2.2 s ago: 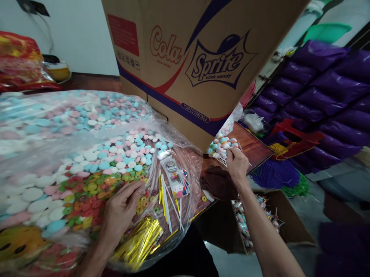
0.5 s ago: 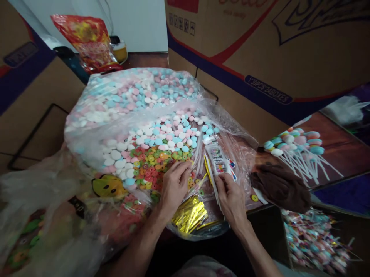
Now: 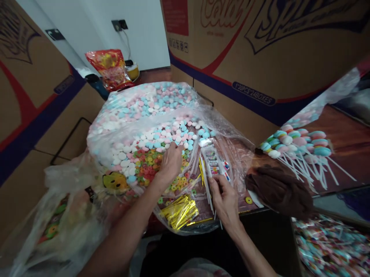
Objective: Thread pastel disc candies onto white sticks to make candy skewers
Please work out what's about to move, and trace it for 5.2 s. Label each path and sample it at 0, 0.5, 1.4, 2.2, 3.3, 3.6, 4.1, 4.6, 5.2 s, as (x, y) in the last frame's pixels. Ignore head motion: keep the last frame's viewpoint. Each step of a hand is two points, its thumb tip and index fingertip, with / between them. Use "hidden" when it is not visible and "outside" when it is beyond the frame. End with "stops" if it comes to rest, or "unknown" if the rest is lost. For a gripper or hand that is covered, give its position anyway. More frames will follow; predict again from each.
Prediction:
white stick: (210, 174) (211, 173) (205, 177) (204, 189) (188, 202) (194, 207) (217, 198) (209, 198) (206, 198)
blue and white disc candy: hidden (187, 143) (187, 178) (190, 178) (181, 190) (189, 200) (215, 192) (206, 193) (203, 193)
left hand: (179, 152)/(183, 151) (184, 151)/(188, 145) (185, 176)/(190, 175) (188, 180)/(193, 176) (179, 193)/(184, 185) (185, 205)/(196, 196) (193, 191)/(199, 194) (185, 177)/(190, 180) (186, 184)/(191, 185)
right hand: (212, 179)/(210, 184) (213, 179)/(210, 183) (209, 185)/(206, 181) (206, 197)/(203, 195) (192, 207)/(190, 218) (195, 206)/(194, 218) (218, 201)/(219, 214) (211, 202)/(211, 214) (207, 202)/(207, 212)

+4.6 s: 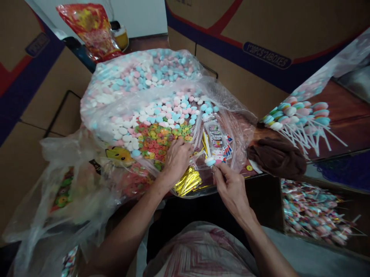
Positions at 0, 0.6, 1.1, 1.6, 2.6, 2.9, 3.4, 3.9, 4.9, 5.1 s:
white stick: (213, 165) (210, 166) (203, 166) (202, 166) (206, 162) (207, 162) (205, 161) (204, 162) (209, 159) (210, 150)
blue and white disc candy: (210, 162) (207, 162) (201, 162) (200, 163) (204, 159) (206, 158) (203, 157) (203, 158) (208, 154) (209, 145)
orange ring candy: hidden (190, 148) (191, 149) (194, 154) (202, 153) (204, 154) (200, 152) (200, 153) (205, 149) (205, 147)
white disc candy: hidden hidden hidden hidden hidden hidden hidden (178, 115) (191, 132) (198, 149)
left hand: (188, 149)/(192, 152) (189, 156)/(193, 157) (193, 151)/(191, 145) (199, 156)/(196, 152) (201, 150)/(196, 150) (173, 126)/(177, 125) (174, 126)/(177, 126) (176, 123)/(180, 121) (193, 130)/(187, 129) (203, 147)/(196, 147)
right hand: (215, 168)/(215, 178) (211, 168)/(211, 178) (206, 170)/(203, 176) (204, 170)/(201, 175) (206, 163)/(207, 175) (207, 163)/(209, 175) (205, 165)/(206, 175) (205, 165)/(206, 175) (207, 160)/(208, 170) (203, 153)/(205, 158)

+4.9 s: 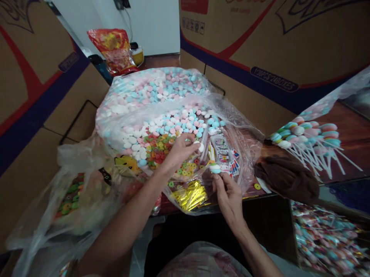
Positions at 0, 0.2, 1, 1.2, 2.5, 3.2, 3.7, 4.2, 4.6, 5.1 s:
white stick: (217, 174) (218, 165) (216, 166) (216, 166) (201, 184) (213, 170) (214, 173) (213, 175) (209, 175) (210, 177)
blue and white disc candy: (215, 168) (217, 160) (215, 161) (215, 161) (199, 179) (211, 166) (212, 169) (211, 171) (207, 171) (207, 174)
orange ring candy: (213, 163) (213, 161) (213, 154) (212, 155) (196, 174) (209, 162) (210, 165) (209, 165) (204, 166) (204, 170)
white disc candy: (199, 145) (206, 164) (206, 170) (207, 171) (191, 165) (207, 157) (208, 160) (206, 161) (201, 162) (201, 166)
yellow ring candy: hidden hidden hidden hidden hidden hidden hidden (196, 148) (197, 154) (198, 162)
left hand: (201, 143)/(196, 142) (212, 162)/(204, 161) (211, 171)/(211, 167) (211, 171)/(208, 169) (188, 168)/(195, 160) (192, 152)/(199, 147) (195, 149)/(197, 150) (196, 148)/(199, 151) (199, 153)/(198, 154) (196, 161)/(199, 161)
right hand: (215, 175)/(215, 185) (211, 168)/(212, 172) (213, 167)/(214, 177) (214, 168)/(216, 181) (202, 185)/(204, 197) (212, 171)/(213, 183) (213, 174)/(214, 187) (213, 175)/(213, 187) (209, 177)/(212, 191) (210, 181)/(213, 192)

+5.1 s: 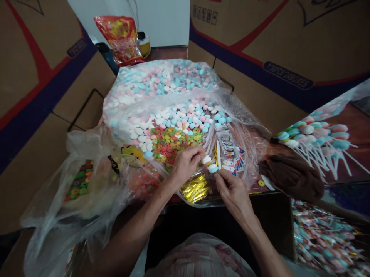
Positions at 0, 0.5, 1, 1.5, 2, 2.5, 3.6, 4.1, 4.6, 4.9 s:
blue and white disc candy: (213, 168) (211, 167) (207, 167) (209, 167) (216, 161) (211, 162) (211, 162) (211, 161) (216, 160) (216, 161)
orange ring candy: (209, 164) (207, 163) (204, 162) (209, 159) (215, 156) (209, 158) (209, 157) (209, 156) (214, 156) (214, 156)
white disc candy: (206, 160) (204, 158) (202, 158) (208, 161) (214, 151) (208, 154) (207, 152) (207, 151) (213, 150) (213, 150)
yellow ring candy: (204, 155) (202, 154) (200, 152) (206, 150) (212, 147) (206, 149) (205, 147) (205, 147) (211, 146) (211, 146)
white and pale blue disc candy: hidden hidden hidden hidden hidden hidden hidden (196, 127) (199, 146) (195, 153)
left hand: (202, 154)/(205, 155) (199, 148)/(201, 146) (201, 149)/(200, 146) (211, 153)/(209, 155) (178, 127)/(182, 126) (184, 132)/(186, 130) (191, 129)/(194, 131) (193, 131)/(196, 131) (199, 145)/(200, 144) (193, 152)/(195, 151)
right hand: (215, 174)/(217, 185) (214, 173)/(215, 186) (211, 174)/(210, 184) (208, 169)/(209, 182) (217, 166)/(216, 180) (213, 169)/(212, 181) (213, 168)/(212, 180) (213, 168)/(212, 180) (217, 167)/(216, 181) (216, 168)/(216, 181)

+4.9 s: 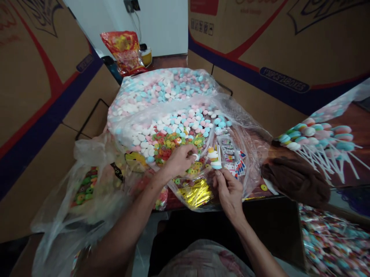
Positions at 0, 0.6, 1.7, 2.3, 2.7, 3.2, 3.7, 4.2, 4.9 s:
white stick: (218, 169) (221, 168) (220, 169) (220, 169) (220, 169) (209, 171) (209, 172) (209, 173) (211, 169)
blue and white disc candy: (216, 165) (220, 164) (219, 164) (218, 164) (219, 165) (208, 168) (207, 168) (207, 169) (208, 166)
orange ring candy: (214, 160) (219, 159) (218, 159) (217, 159) (217, 159) (205, 163) stops
white disc candy: (213, 155) (217, 154) (216, 154) (216, 154) (216, 154) (202, 159) (202, 159) stops
yellow ring candy: (211, 150) (216, 149) (215, 149) (215, 149) (215, 149) (199, 155) (199, 155) (200, 156) (202, 159)
white and pale blue disc candy: (195, 157) (203, 167) (202, 158) (205, 154) (200, 150) (194, 146) (196, 149) (198, 153) (201, 157)
left hand: (194, 157)/(196, 156) (201, 167)/(208, 169) (200, 158)/(202, 156) (202, 160)/(207, 157) (203, 165)/(208, 163) (195, 149)/(194, 141) (194, 154)/(195, 146) (194, 156)/(199, 150) (196, 160)/(201, 153)
right hand: (216, 172)/(217, 185) (220, 170)/(219, 184) (220, 171)/(219, 185) (219, 171)/(218, 184) (219, 171)/(218, 184) (210, 175)/(209, 185) (210, 175)/(208, 183) (210, 176)/(207, 181) (213, 172)/(210, 181)

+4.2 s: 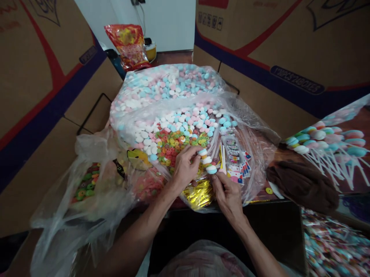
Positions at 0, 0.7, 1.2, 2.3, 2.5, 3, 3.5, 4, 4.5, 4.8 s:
white stick: (213, 173) (215, 170) (220, 168) hidden hidden hidden hidden hidden hidden hidden
blue and white disc candy: (211, 169) (213, 167) (218, 164) hidden hidden hidden hidden hidden hidden hidden
orange ring candy: (209, 165) (211, 164) (216, 161) hidden hidden hidden hidden hidden hidden hidden
white stick: hidden hidden hidden hidden hidden (227, 159) (225, 152) (227, 148) (234, 148) (236, 148)
pink disc candy: hidden hidden hidden (222, 170) (222, 170) (218, 169) (215, 169) (213, 138) (210, 135) (204, 148)
blue disc candy: hidden hidden hidden hidden hidden hidden hidden hidden (214, 134) (212, 156)
left hand: (198, 156)/(204, 150) (201, 160)/(206, 153) (202, 157)/(199, 145) (200, 164)/(207, 161) (200, 164)/(207, 161) (221, 169)/(226, 169) (215, 169)/(218, 172) (212, 138)/(215, 140) (215, 137)/(214, 138) (204, 150)/(205, 152)
right hand: (214, 177)/(211, 182) (218, 173)/(215, 182) (226, 171)/(221, 179) (249, 163)/(245, 161) (232, 166)/(231, 162) (230, 164)/(226, 160) (229, 162)/(227, 164) (231, 159)/(228, 165) (234, 158)/(231, 163) (236, 159)/(233, 163)

